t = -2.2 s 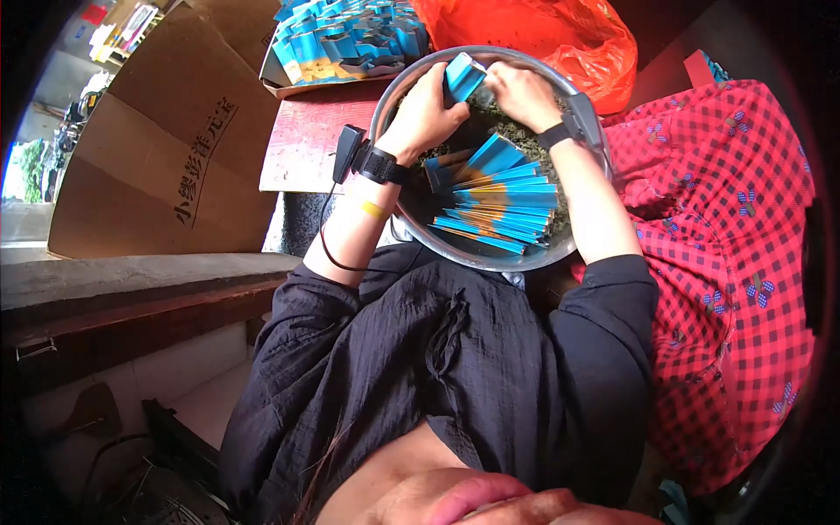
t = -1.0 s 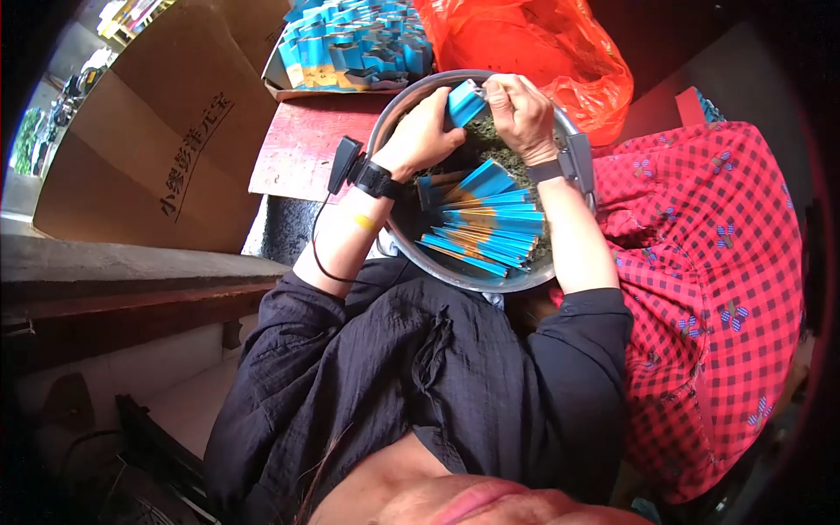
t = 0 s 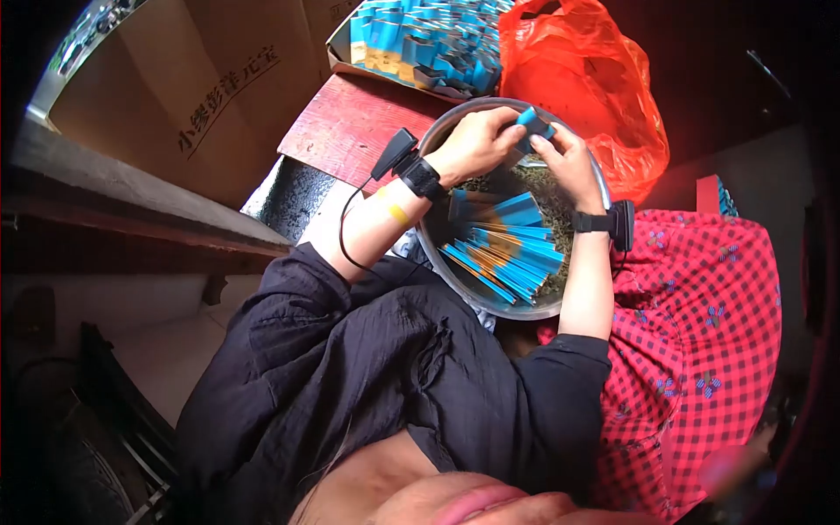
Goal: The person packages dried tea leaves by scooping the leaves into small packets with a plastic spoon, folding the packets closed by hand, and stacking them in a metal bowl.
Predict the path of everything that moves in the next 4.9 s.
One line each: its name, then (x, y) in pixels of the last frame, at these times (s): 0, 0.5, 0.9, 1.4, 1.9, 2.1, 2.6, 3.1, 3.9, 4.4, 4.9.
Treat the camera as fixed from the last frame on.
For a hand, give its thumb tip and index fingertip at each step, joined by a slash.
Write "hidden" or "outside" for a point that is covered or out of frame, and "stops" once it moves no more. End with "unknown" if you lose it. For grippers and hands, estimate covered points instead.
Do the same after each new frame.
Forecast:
clear plastic spoon: (530, 160) (524, 161) (523, 158) (519, 155) (522, 155) (518, 156) (530, 143) (541, 150) (570, 131) (561, 137) hidden
blue and gold tea packet: (530, 129) (475, 42) (368, 39) (361, 42) stops
blue and gold tea packet: (500, 213) (500, 213) (500, 213) (500, 213) (500, 213) (523, 227) (524, 211) (526, 195) (530, 138) (538, 142) (545, 140)
left hand: (521, 131)/(524, 124) (458, 44)/(462, 41) (356, 31)/(343, 18) (495, 141)/(495, 132) (527, 218)/(518, 204) (536, 241)/(510, 226) (526, 217)/(528, 219) (548, 184)/(539, 185) (546, 157)/(537, 128) (546, 164)/(546, 120) (541, 158)/(548, 103)
right hand: (532, 140)/(527, 127) (540, 125)/(534, 121) (532, 127)/(527, 126) (530, 150)/(531, 149) (542, 164)/(539, 160) (542, 164)/(542, 161) (542, 155)/(543, 152) (549, 150)/(552, 143) (608, 122)/(595, 124) (587, 121)/(578, 127) (559, 120)/(553, 116)

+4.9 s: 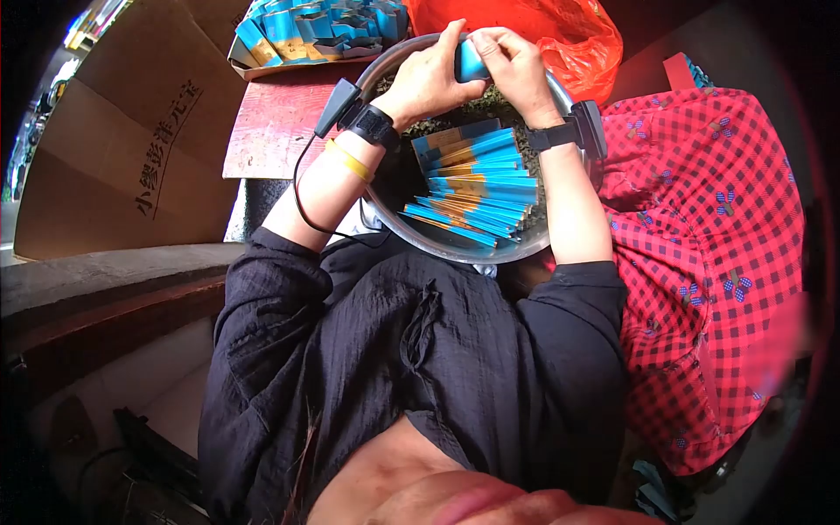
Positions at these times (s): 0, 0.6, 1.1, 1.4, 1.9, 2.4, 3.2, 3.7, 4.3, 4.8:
clear plastic spoon: hidden hidden (503, 43) (472, 78) (503, 57) (479, 44) (486, 79) (478, 46) (488, 77) (482, 87)
blue and gold tea packet: (470, 62) (473, 66) (460, 50) (453, 40) (460, 51) (469, 61) (456, 55) (460, 61) (454, 54) (453, 55)
left hand: (477, 83)/(463, 23) (471, 85)/(465, 46) (463, 69)/(450, 41) (461, 64)/(436, 43) (463, 74)/(447, 42) (462, 82)/(454, 47) (459, 78)/(447, 44) (458, 86)/(452, 49) stops
right hand: (478, 36)/(473, 34) (480, 40)/(478, 34) (530, 27)/(521, 35) (481, 63)/(482, 63) (523, 34)/(512, 50) (485, 42)/(489, 42) (505, 48)/(497, 62) (492, 39)/(492, 41) (502, 53)/(501, 56) (500, 45)/(494, 62)

